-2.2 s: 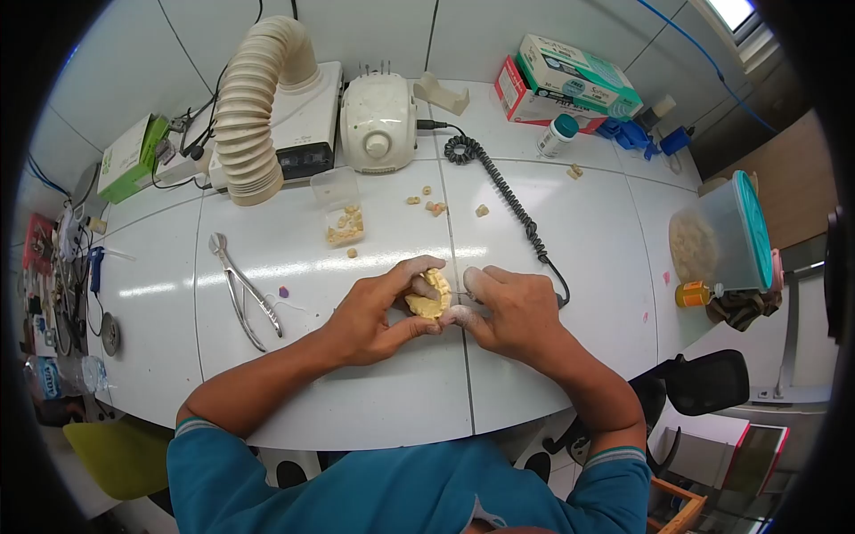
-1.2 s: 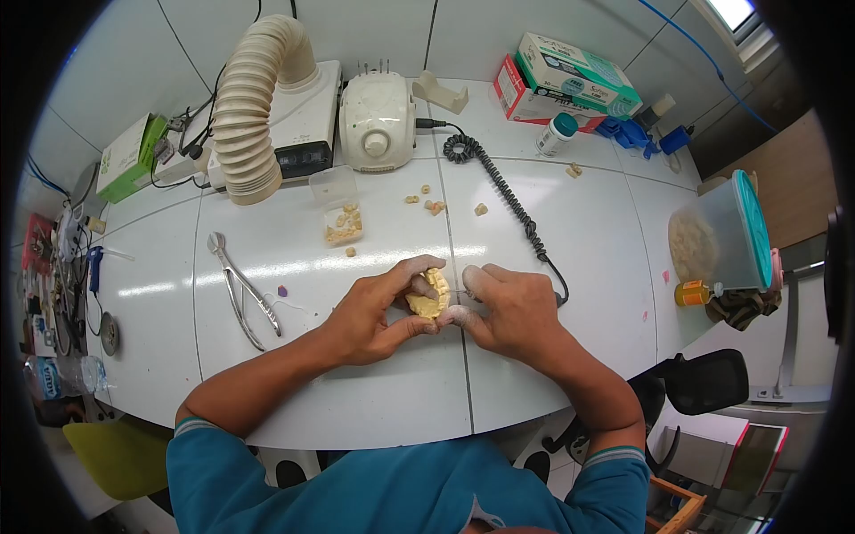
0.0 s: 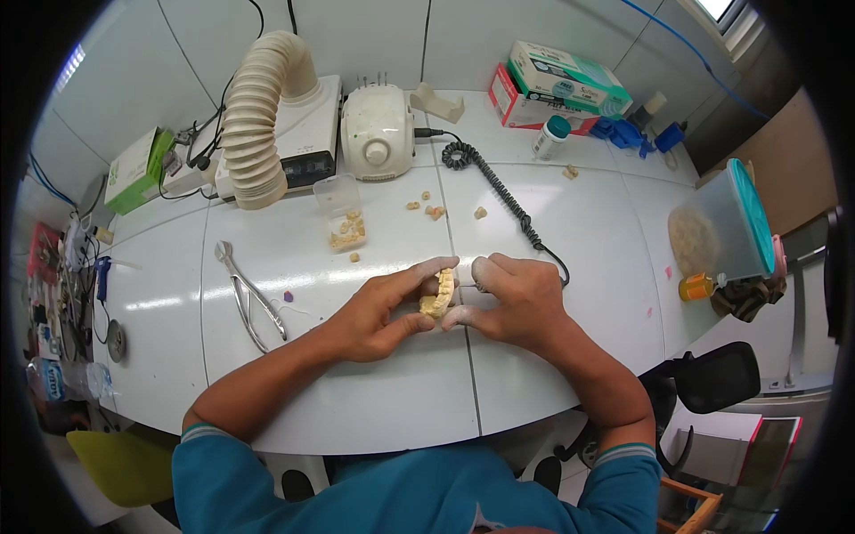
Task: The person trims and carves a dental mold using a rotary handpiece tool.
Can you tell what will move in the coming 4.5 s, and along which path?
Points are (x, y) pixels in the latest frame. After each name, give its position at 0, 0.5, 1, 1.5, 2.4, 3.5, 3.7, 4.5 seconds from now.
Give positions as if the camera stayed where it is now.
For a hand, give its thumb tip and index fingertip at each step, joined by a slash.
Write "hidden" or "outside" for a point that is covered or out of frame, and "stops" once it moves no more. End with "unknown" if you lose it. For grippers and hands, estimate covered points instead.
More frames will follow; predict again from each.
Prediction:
yellow dental mold: (440, 295) (443, 322) (437, 322) (437, 320) stops
left hand: (426, 323)/(453, 261) (432, 340)/(467, 302) (437, 345)/(463, 315) (438, 340)/(461, 318) (443, 339)/(462, 317) (441, 334)/(462, 309) (441, 334)/(464, 309) (442, 335)/(464, 299)
right hand: (442, 327)/(483, 282) (448, 338)/(487, 302) (447, 333)/(487, 302) (445, 333)/(481, 301) stops

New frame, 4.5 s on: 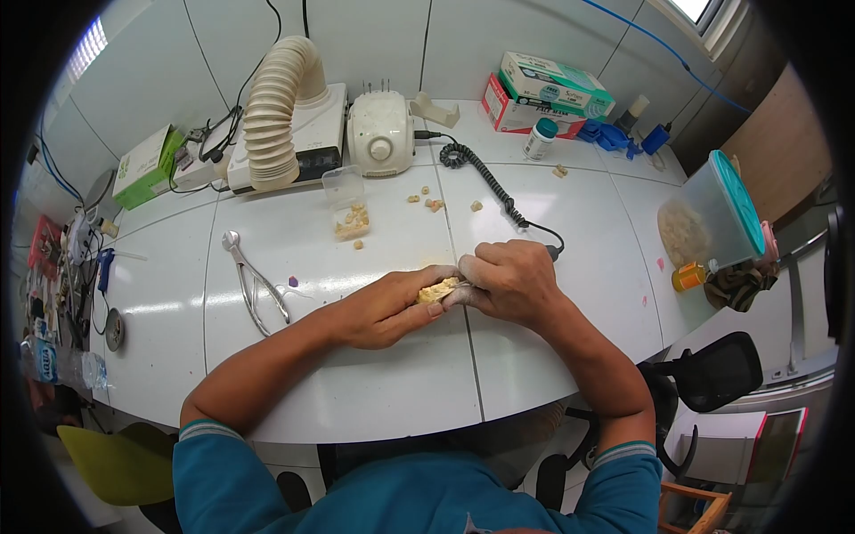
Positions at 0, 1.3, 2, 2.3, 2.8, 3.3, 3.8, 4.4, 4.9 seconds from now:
left hand: (443, 309)/(464, 278) (441, 311)/(463, 282) (438, 318)/(460, 292) stops

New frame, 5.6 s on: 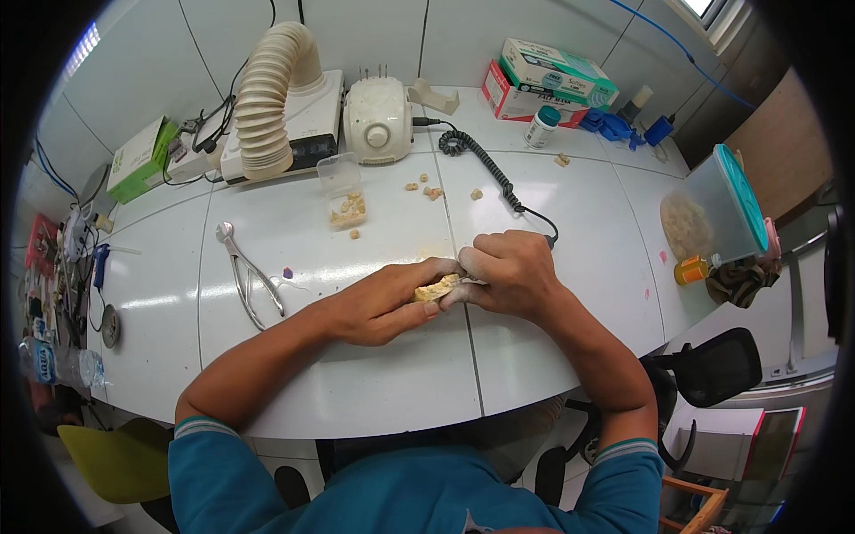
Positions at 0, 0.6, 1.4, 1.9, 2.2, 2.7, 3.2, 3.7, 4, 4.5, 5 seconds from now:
yellow dental mold: (436, 288) (435, 288) (419, 277) (424, 286) stops
rotary handpiece with coiled cord: (505, 262) (504, 262) (502, 260) (493, 268) stops
left hand: (434, 312)/(458, 278) (435, 311)/(458, 280) (436, 306)/(420, 254) (429, 308)/(422, 263) (425, 302)/(427, 263) (427, 301)/(425, 264) (426, 306)/(422, 268) stops
right hand: (445, 302)/(481, 272) (443, 304)/(478, 272) (439, 306)/(474, 255) (430, 303)/(466, 265) (431, 296)/(462, 265) stops

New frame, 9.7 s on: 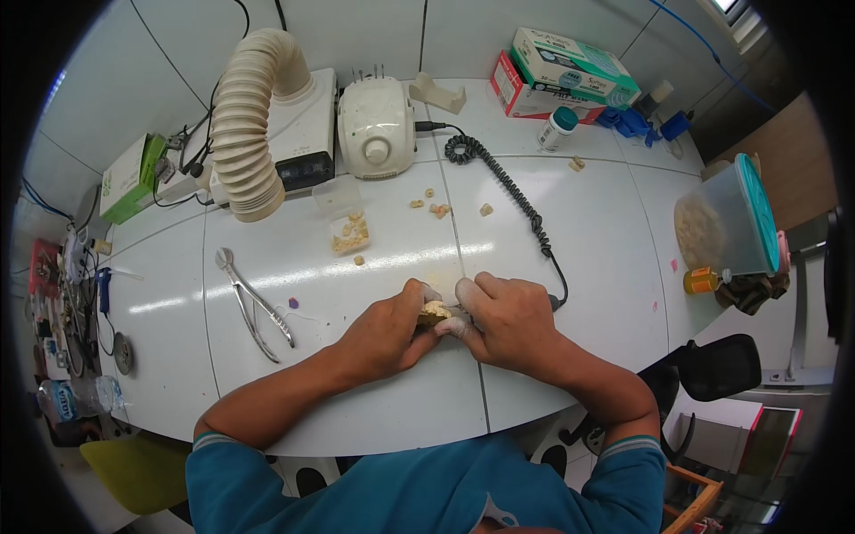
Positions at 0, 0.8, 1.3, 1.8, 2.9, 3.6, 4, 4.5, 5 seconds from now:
right hand: (441, 330)/(467, 299) (441, 330)/(469, 300) (447, 333)/(477, 284) (439, 346)/(473, 305) (440, 341)/(472, 311) (440, 340)/(473, 311) (441, 338)/(475, 312) (440, 337)/(482, 310) (444, 333)/(481, 306)

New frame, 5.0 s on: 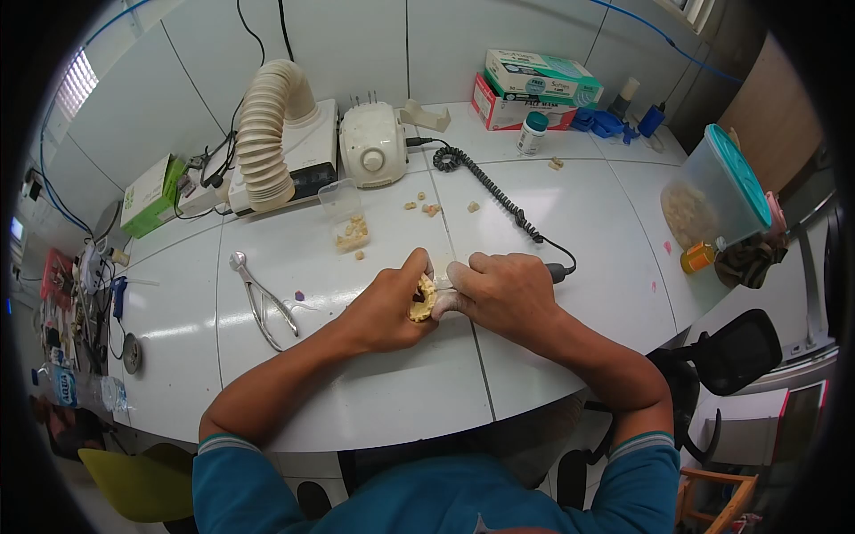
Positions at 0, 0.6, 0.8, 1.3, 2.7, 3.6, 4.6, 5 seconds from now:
left hand: (438, 317)/(426, 281) (436, 317)/(426, 281) (435, 317)/(426, 281) (436, 316)/(426, 281) (443, 310)/(431, 256) (449, 321)/(455, 280) (446, 324)/(456, 284) (448, 325)/(453, 289)

